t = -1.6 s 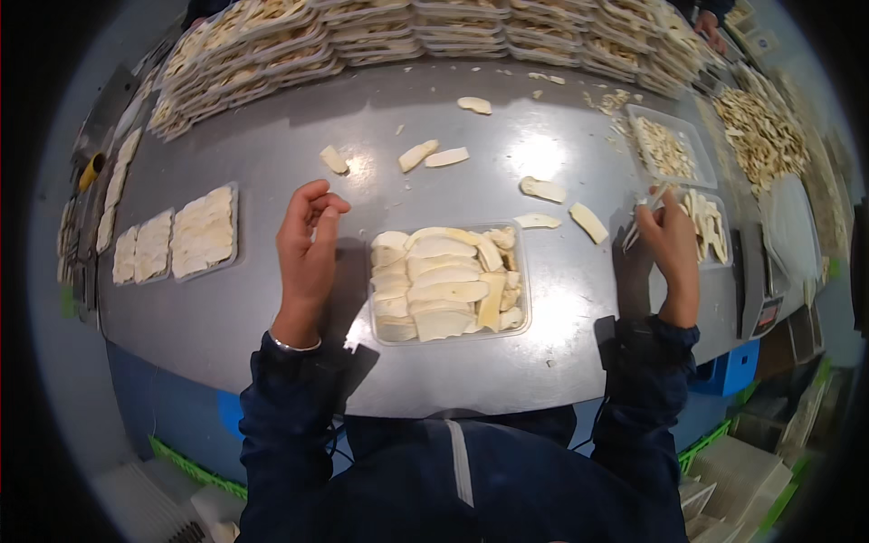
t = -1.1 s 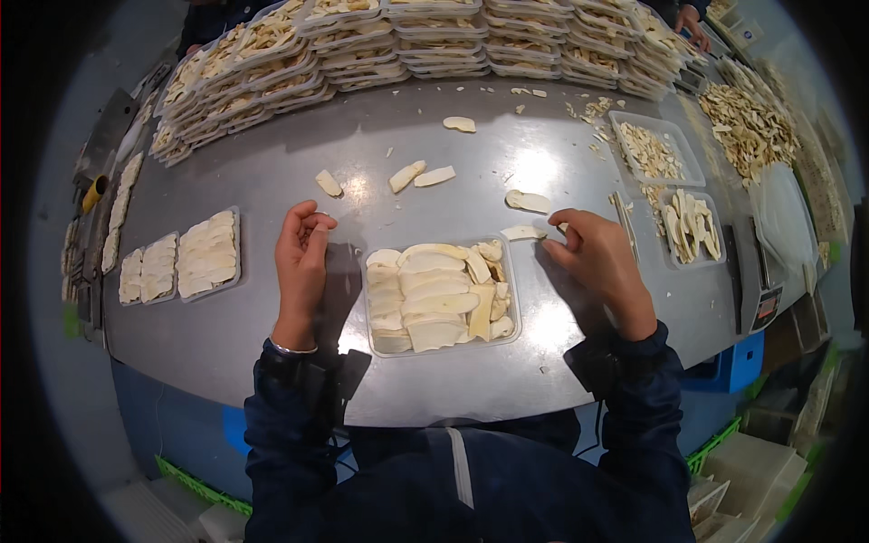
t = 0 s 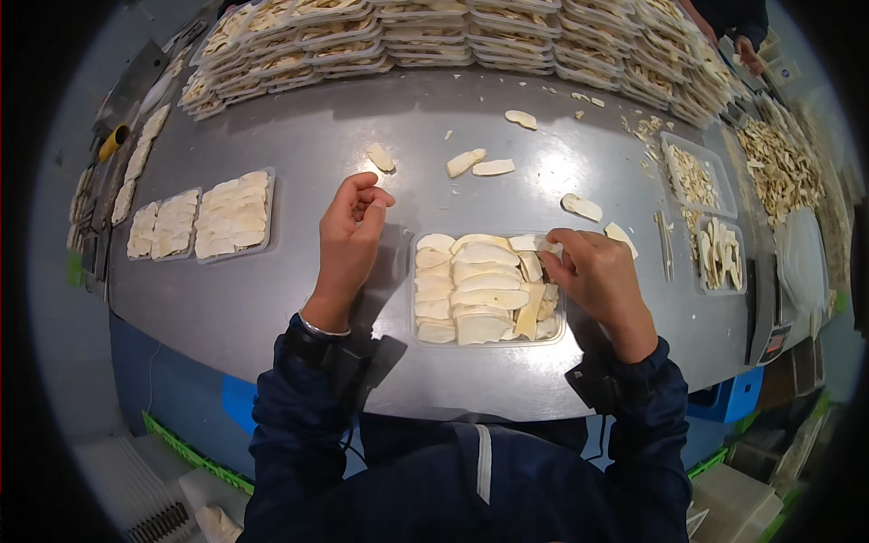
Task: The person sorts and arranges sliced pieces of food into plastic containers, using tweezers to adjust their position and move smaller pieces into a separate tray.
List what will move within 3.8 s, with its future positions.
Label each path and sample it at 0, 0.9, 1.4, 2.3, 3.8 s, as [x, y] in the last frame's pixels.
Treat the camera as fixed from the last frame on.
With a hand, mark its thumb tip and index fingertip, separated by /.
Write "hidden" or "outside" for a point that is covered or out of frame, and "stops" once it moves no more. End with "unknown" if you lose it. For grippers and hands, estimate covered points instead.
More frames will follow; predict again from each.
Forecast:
broad white food slice: [581, 208] [554, 226] [533, 256] stops
long cream food slice: [621, 239] [621, 239] [621, 239] [541, 274] [536, 271]
left hand: [378, 199]/[379, 181] [378, 200]/[378, 182] [375, 201]/[376, 182] [380, 201]/[380, 182] [340, 173]/[344, 204]
right hand: [549, 254]/[555, 241] [577, 244]/[578, 225] [558, 271]/[559, 246] [558, 287]/[562, 263] [546, 154]/[550, 136]

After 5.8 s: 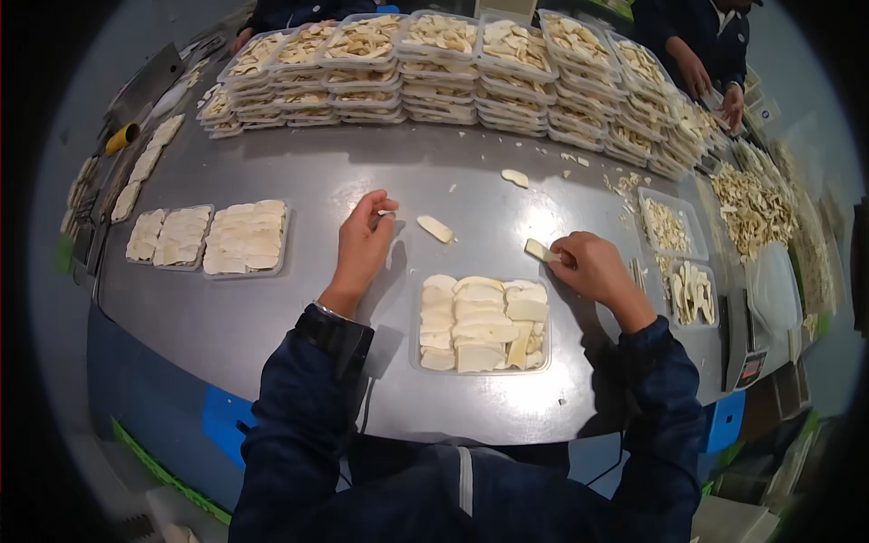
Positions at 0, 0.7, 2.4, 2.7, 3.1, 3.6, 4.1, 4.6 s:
knobbly cream food slice: [542, 251] [527, 323] stops
oblong cream food slice: [434, 228] [434, 228] [434, 228] [434, 228] [440, 228] [536, 248] [574, 278] [573, 278]
left hand: [387, 217]/[386, 194] [385, 215]/[383, 193] [386, 213]/[387, 194] [402, 234]/[418, 206] [405, 234]/[421, 212] [398, 229]/[405, 204] [392, 226]/[398, 204] [391, 227]/[396, 206]
right hand: [557, 264]/[558, 254] [547, 334]/[548, 320] [549, 331]/[553, 316] [541, 215]/[539, 190] [449, 245]/[442, 217] [549, 259]/[550, 254] [580, 290]/[586, 279] [584, 290]/[587, 285]

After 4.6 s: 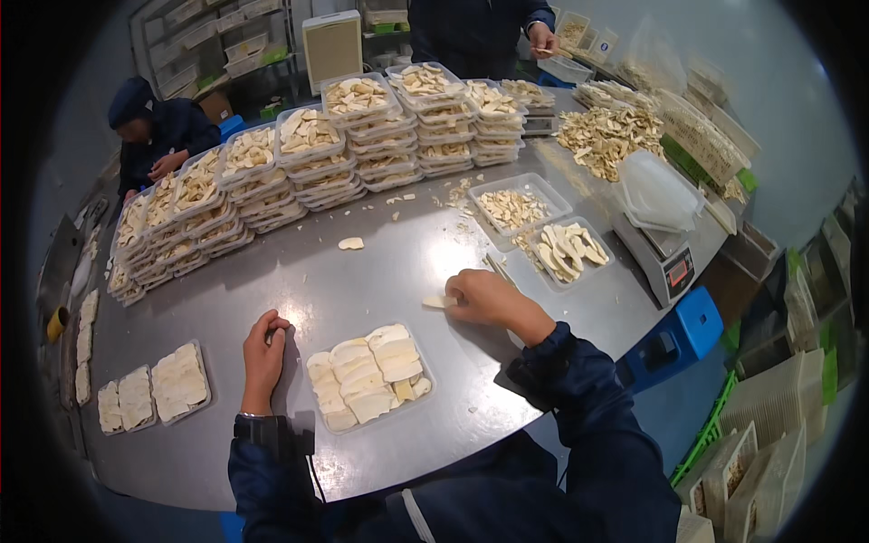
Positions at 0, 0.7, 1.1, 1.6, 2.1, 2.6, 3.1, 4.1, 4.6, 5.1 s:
oblong cream food slice: [439, 301] [445, 279] [439, 281] [438, 286] [434, 292] [437, 294] [414, 353] [404, 383] stops
small oval food slice: [352, 243] [352, 243] [352, 243] [352, 243] [352, 243] [352, 243] [352, 243] [352, 243] [352, 241] [439, 301]
left hand: [277, 332]/[275, 312] [278, 335]/[278, 326] [276, 333]/[277, 328] [279, 335]/[280, 329] [280, 335]/[281, 329] [283, 334]/[283, 328] [285, 329]/[284, 321] stops
right hand: [454, 306]/[457, 299] [454, 289]/[456, 276] [450, 291]/[451, 280] [449, 296]/[449, 284] [446, 302]/[445, 290] [448, 304]/[447, 292] [441, 354]/[434, 338] [437, 356]/[433, 338] [364, 246]/[363, 234] [453, 303]/[457, 295]

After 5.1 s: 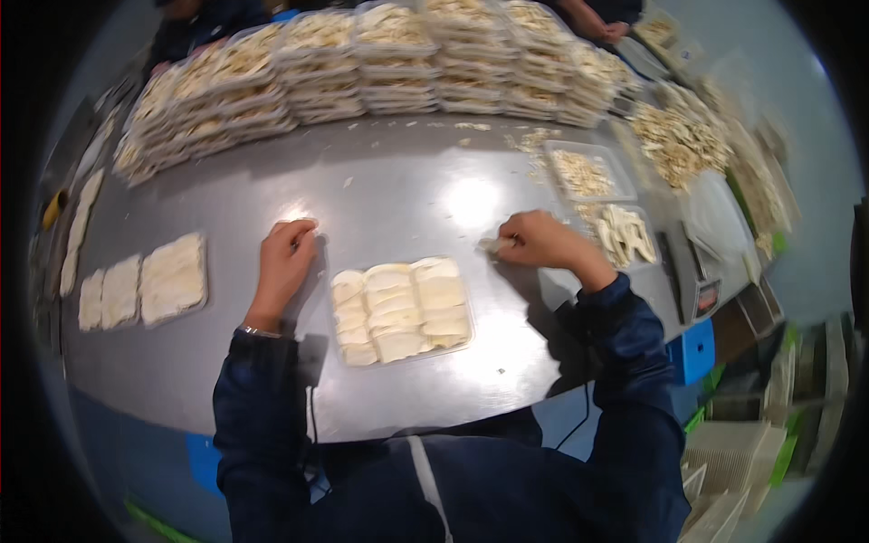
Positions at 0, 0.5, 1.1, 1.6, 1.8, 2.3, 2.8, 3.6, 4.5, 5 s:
small oval food slice: [496, 246] [510, 271] [500, 292] [449, 338] [449, 335] [451, 337] [447, 338] [544, 283] [552, 281] [552, 281]
left hand: [313, 233]/[315, 224] [309, 232]/[311, 224] [316, 228]/[317, 219] [319, 226]/[321, 216] [321, 226]/[322, 217] [319, 227]/[321, 217] [315, 229]/[317, 219] [301, 227]/[303, 224] [257, 393]/[256, 385] [259, 393]/[259, 387]
right hand: [507, 252]/[512, 245] [515, 281]/[513, 262] [510, 303]/[512, 285] [465, 346]/[463, 327] [467, 345]/[464, 324] [490, 330]/[492, 309] [461, 355]/[460, 322] [554, 298]/[564, 268] [627, 255]/[620, 259] [606, 250]/[609, 241]

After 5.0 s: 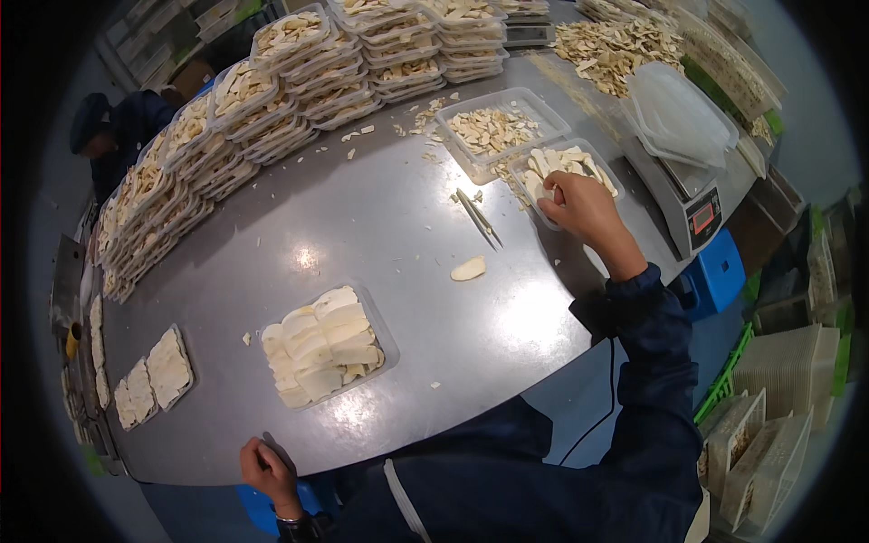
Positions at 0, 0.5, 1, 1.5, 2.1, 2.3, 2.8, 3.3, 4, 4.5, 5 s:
oblong cream food slice: [356, 354] [356, 354] [356, 354] [356, 354] [356, 354] [356, 354] [356, 354] [356, 354] [370, 347] [420, 323] [445, 361]
rounded white food slice: [554, 194] [563, 210] [551, 214] stops
curved food slice: hidden hidden hidden [594, 185] [600, 185] [544, 239] [450, 334] hidden hidden [454, 328] [454, 328]
left hand: [257, 444]/[258, 439] [258, 447]/[259, 442] [256, 449]/[254, 442] [256, 449]/[254, 442] [257, 446]/[256, 441] [261, 448]/[261, 445] [266, 445]/[266, 440] [269, 448]/[267, 442] [271, 450]/[270, 446] [271, 449]/[268, 444] [344, 426]/[333, 405]
right hand: [547, 202]/[550, 190] [574, 223]/[581, 222] [577, 201]/[579, 196] [592, 183]/[595, 182] [594, 190]/[594, 162] [549, 251]/[539, 235] [473, 346]/[459, 311] [392, 361]/[383, 334] [373, 356]/[365, 338] [408, 335]/[397, 324] [491, 292]/[481, 261]

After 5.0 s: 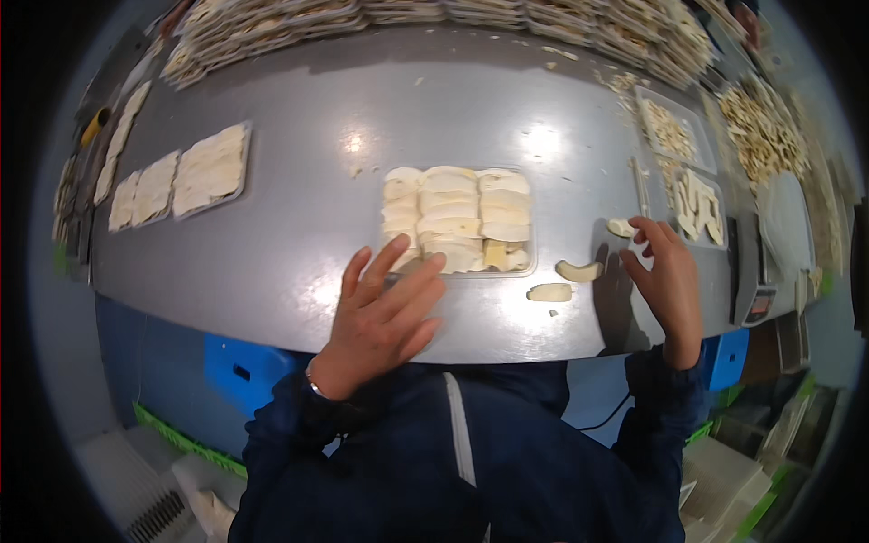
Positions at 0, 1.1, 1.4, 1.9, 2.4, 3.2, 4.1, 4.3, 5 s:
small oval food slice: [621, 227] [525, 272] [500, 260] [493, 259] stops
left hand: [423, 316]/[431, 288] [429, 306]/[431, 254] [430, 308]/[426, 253] [434, 311]/[428, 245] [436, 312]/[429, 246] unknown
right hand: [625, 256]/[632, 226] [548, 267]/[556, 272] [522, 253]/[531, 257] [511, 253]/[521, 254] [503, 251]/[514, 252] [502, 278]/[506, 256] unknown

